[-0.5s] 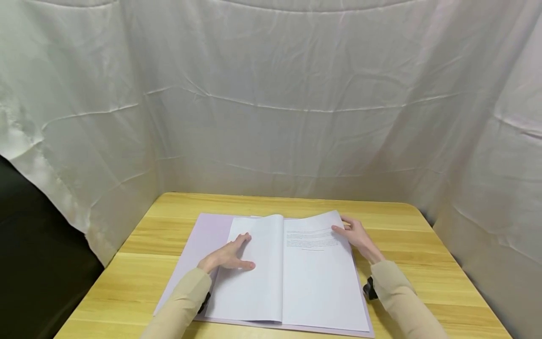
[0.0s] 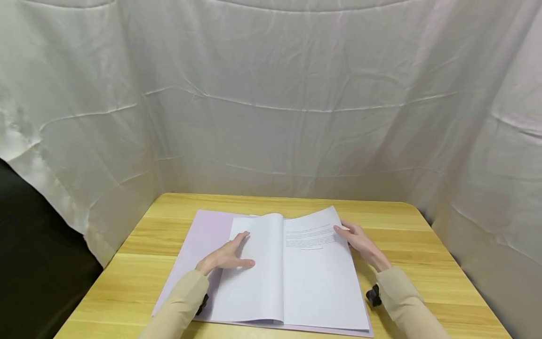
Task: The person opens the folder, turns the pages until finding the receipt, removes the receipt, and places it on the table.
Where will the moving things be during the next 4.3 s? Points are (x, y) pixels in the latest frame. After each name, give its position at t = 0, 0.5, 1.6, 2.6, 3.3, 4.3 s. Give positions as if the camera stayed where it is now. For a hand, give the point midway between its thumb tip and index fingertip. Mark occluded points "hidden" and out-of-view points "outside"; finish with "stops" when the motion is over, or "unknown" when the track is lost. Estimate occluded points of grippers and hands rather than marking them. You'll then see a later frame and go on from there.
white page with a short paragraph: (320, 267) (320, 266) (313, 263) (301, 265) (291, 263) (273, 260)
left hand: (253, 247) (253, 244) (261, 240) (274, 233) (275, 229) (264, 233)
right hand: (334, 224) (338, 223) (328, 225) (309, 232) (300, 236) (296, 241)

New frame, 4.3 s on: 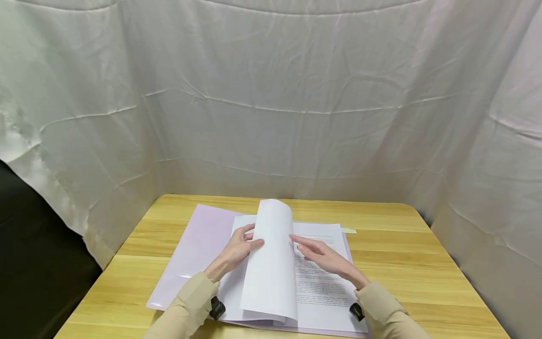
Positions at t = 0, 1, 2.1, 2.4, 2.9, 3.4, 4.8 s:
white page with a short paragraph: (273, 261) (259, 264) (250, 268) stops
left hand: (264, 234) (246, 238) (233, 243) (233, 243) (239, 245) (245, 248) (250, 252)
right hand: (295, 242) (313, 245) (322, 247) (322, 244) (325, 236) (330, 231) (337, 223)

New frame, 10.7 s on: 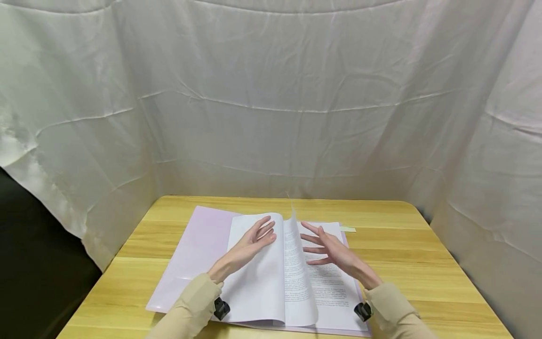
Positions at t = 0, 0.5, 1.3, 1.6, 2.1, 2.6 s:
white page full of text: (296, 266) (285, 262) (272, 259) (267, 261) (259, 265) (253, 266)
left hand: (275, 226) (274, 225) (264, 232) (259, 235) (248, 235) (242, 237)
right hand: (311, 226) (303, 231) (303, 236) (307, 237) (316, 241) (321, 240)

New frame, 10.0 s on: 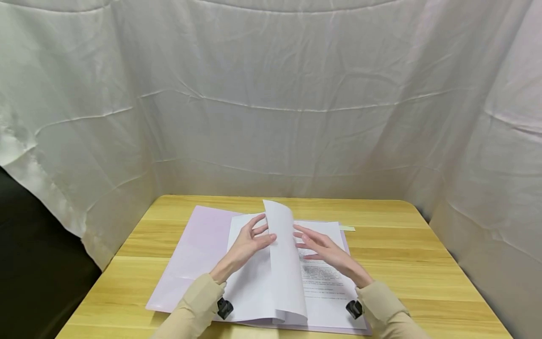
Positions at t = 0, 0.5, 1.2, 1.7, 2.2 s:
white page full of text: (286, 261) (278, 260) (267, 262) (259, 266) (255, 267)
left hand: (272, 225) (260, 227) (248, 229) (247, 235) (244, 242)
right hand: (300, 232) (301, 236) (313, 237) (320, 235) (323, 235)

